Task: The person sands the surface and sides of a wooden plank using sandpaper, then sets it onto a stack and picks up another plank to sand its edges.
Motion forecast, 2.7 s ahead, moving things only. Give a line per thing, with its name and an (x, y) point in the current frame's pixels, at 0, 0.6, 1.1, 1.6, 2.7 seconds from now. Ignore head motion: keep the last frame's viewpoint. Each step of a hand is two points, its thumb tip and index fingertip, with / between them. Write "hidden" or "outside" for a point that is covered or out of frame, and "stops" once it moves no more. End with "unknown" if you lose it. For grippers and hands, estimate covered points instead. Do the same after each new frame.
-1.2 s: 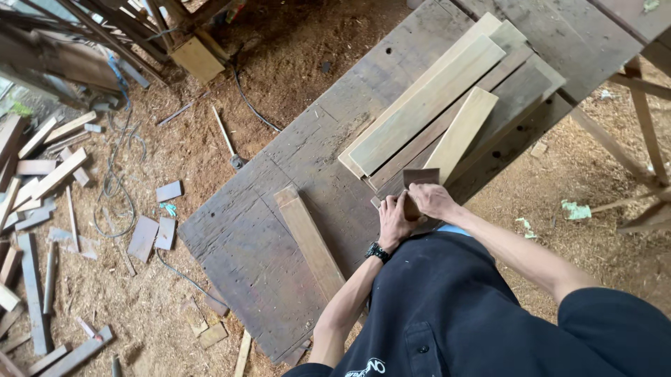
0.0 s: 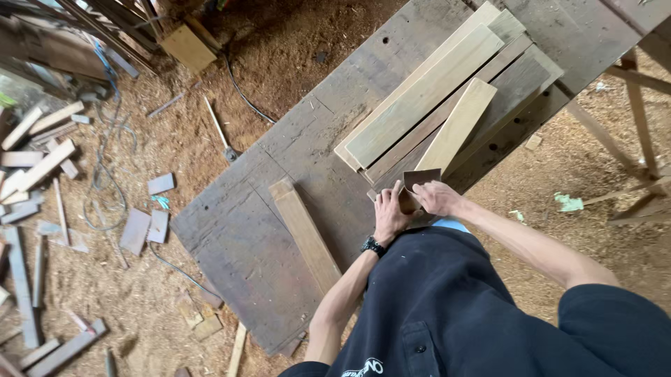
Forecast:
dark brown sandpaper: (421, 180) (425, 184) (424, 179) (438, 158) (449, 141)
right hand: (418, 194)/(420, 192) (418, 196)/(423, 198) (417, 193)/(421, 196) (423, 166)/(427, 173) (429, 147)/(430, 153)

